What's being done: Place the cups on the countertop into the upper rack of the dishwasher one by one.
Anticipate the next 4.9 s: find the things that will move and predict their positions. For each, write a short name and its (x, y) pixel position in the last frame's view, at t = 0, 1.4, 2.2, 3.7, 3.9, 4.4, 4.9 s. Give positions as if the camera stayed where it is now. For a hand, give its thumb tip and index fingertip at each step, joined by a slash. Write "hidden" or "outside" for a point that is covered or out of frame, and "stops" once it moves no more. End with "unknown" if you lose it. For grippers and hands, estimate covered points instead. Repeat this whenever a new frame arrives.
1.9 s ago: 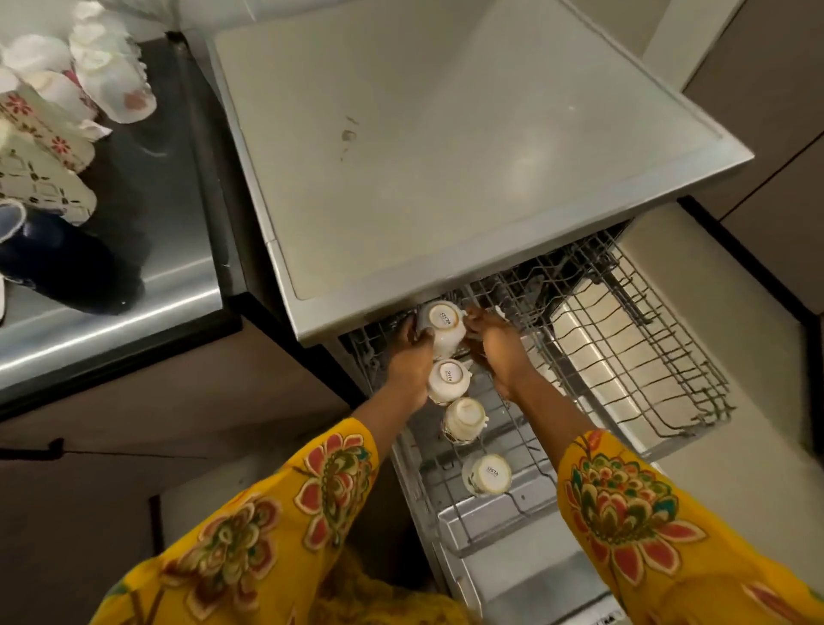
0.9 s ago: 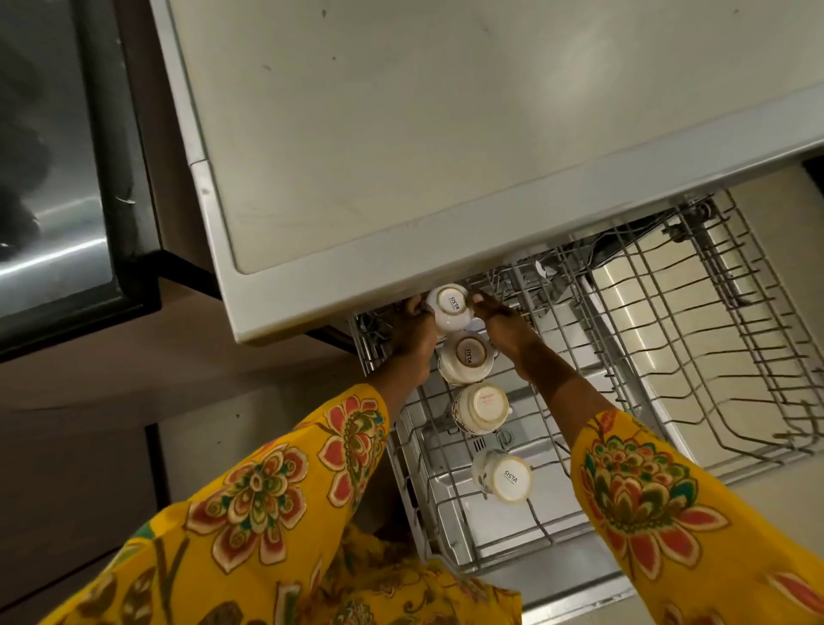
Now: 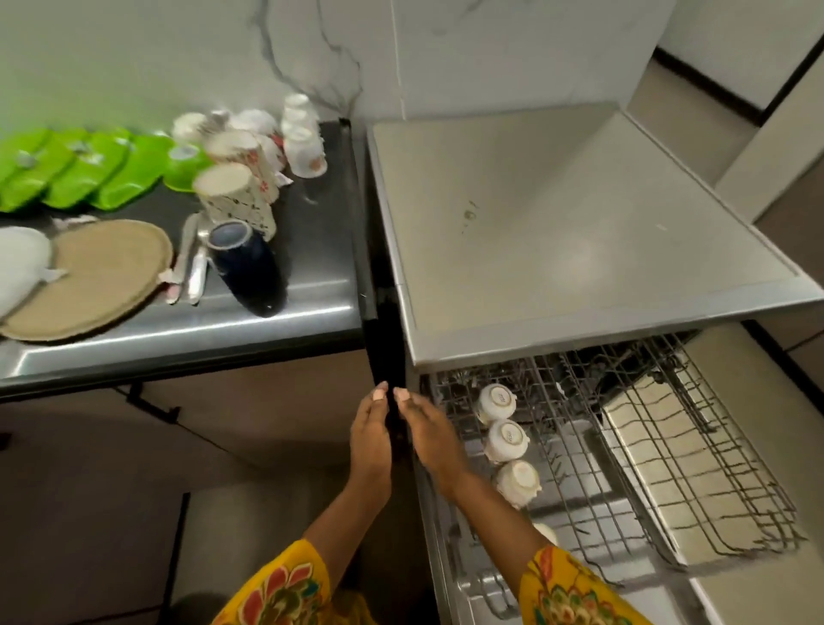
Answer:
dark blue mug: (245, 262) (293, 281) (547, 373) (601, 522) stops
left hand: (382, 397)/(393, 382) (265, 273)/(259, 261) (524, 372)/(516, 355) (583, 499)/(596, 512) (583, 490)/(592, 511) (574, 478)/(576, 494) (484, 430)/(508, 434)
right hand: (397, 397)/(381, 391) (294, 249)/(304, 246) (590, 367)/(569, 353) (629, 497)/(604, 502) (633, 497)/(609, 503) (648, 500)/(623, 504) (527, 438)/(506, 441)

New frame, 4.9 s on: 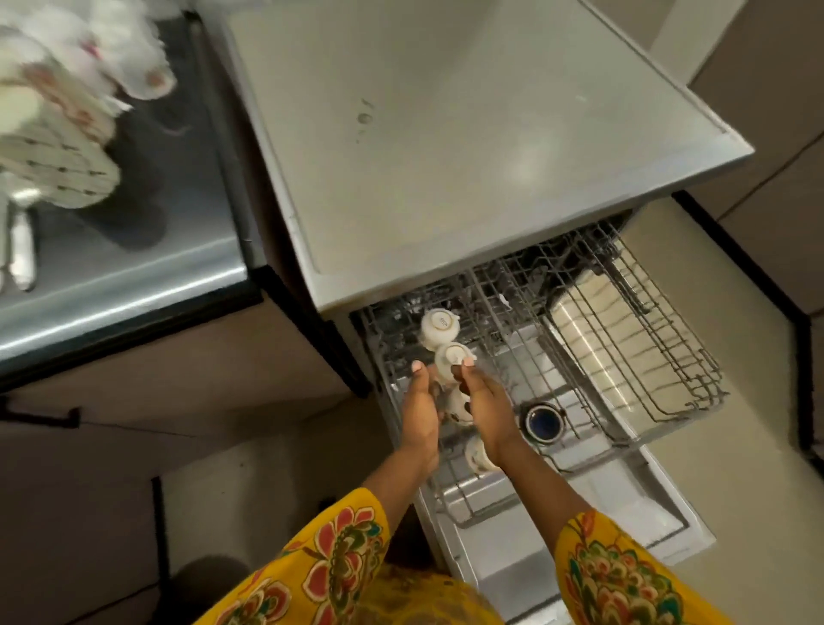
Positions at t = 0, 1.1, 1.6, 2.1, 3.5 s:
white teacup with floral print: (139, 64) (139, 64) (139, 64) (139, 64) (210, 257)
left hand: (418, 362)/(447, 360) (14, 210)/(81, 200) (72, 80)/(94, 93) (60, 23)/(100, 53) (149, 228)/(214, 235)
right hand: (465, 361)/(445, 367) (108, 181)/(121, 192) (142, 67)/(165, 87) (130, 1)/(143, 23) (225, 236)/(226, 222)

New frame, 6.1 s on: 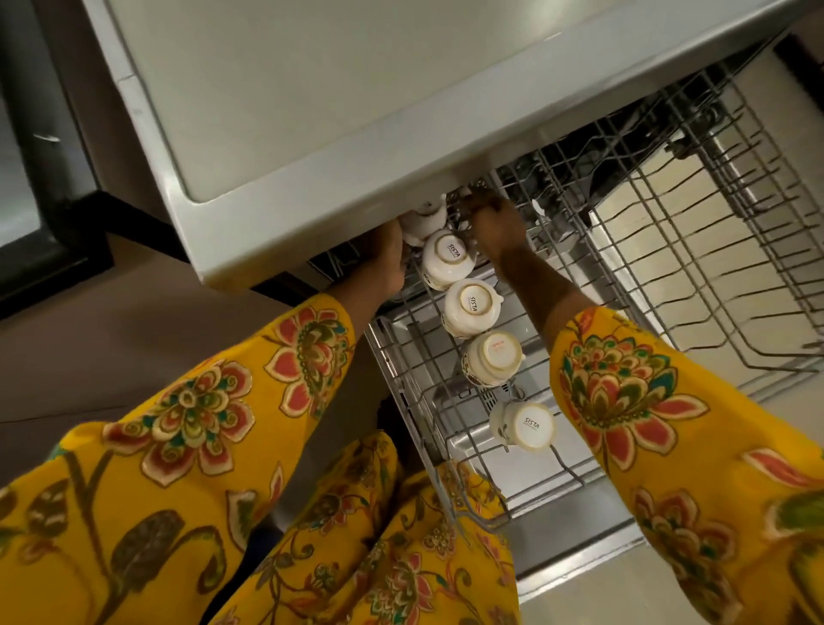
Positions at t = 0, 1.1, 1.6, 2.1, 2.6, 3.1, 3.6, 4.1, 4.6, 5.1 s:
white teacup with floral print: (422, 216) (369, 396) hidden hidden hidden hidden hidden hidden hidden hidden
left hand: (397, 200)/(403, 214) outside outside outside outside outside outside outside outside outside
right hand: (465, 194)/(457, 194) (77, 341)/(73, 364) outside outside outside outside outside outside outside outside

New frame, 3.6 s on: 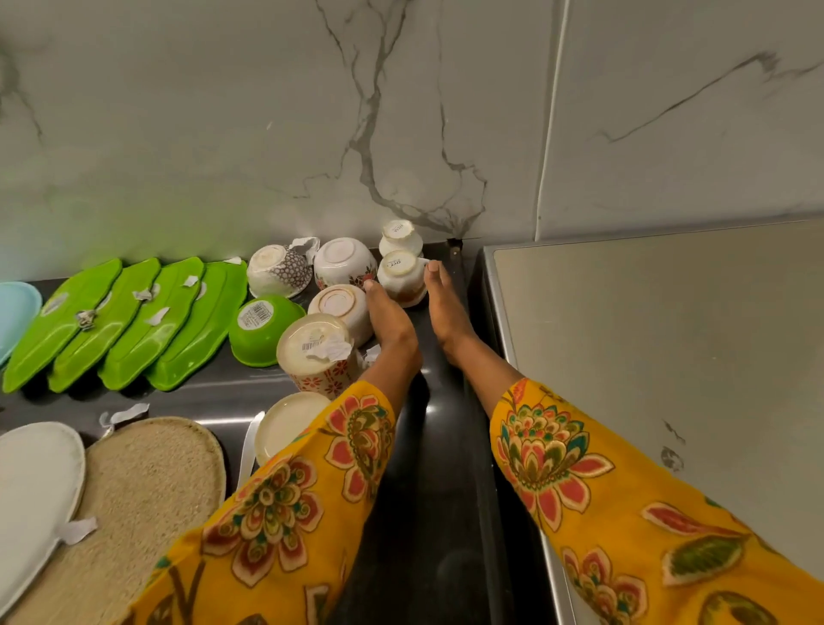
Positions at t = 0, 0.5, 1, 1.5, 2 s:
white teacup with floral print: (402, 277) (412, 298) (437, 431) outside outside
left hand: (369, 277)/(368, 281) (372, 279)/(397, 280) (382, 435)/(446, 423) outside outside
right hand: (426, 256)/(427, 257) (444, 278)/(424, 279) (477, 410)/(447, 398) outside outside

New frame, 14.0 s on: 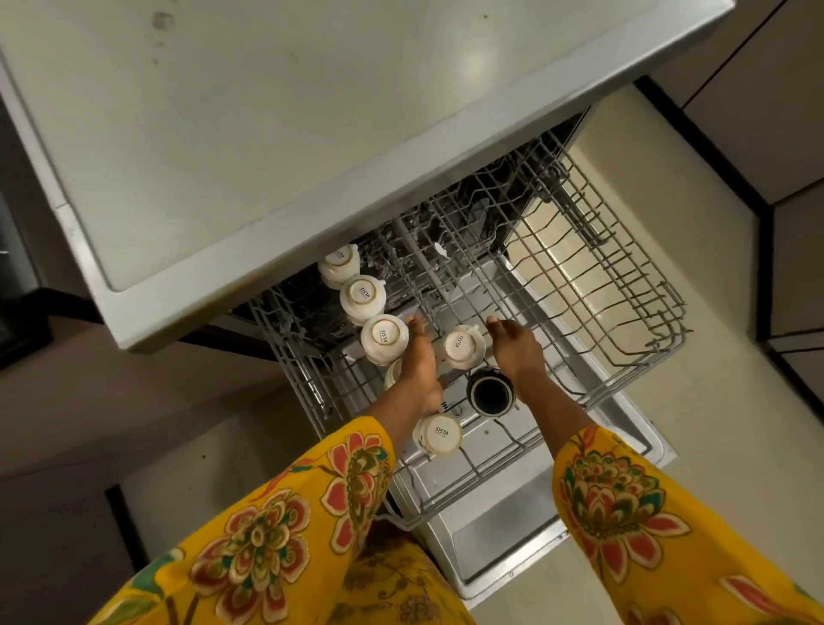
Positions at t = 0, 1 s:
left hand: (412, 313)/(430, 333) outside/(32, 404)
right hand: (492, 315)/(490, 323) outside/(24, 435)

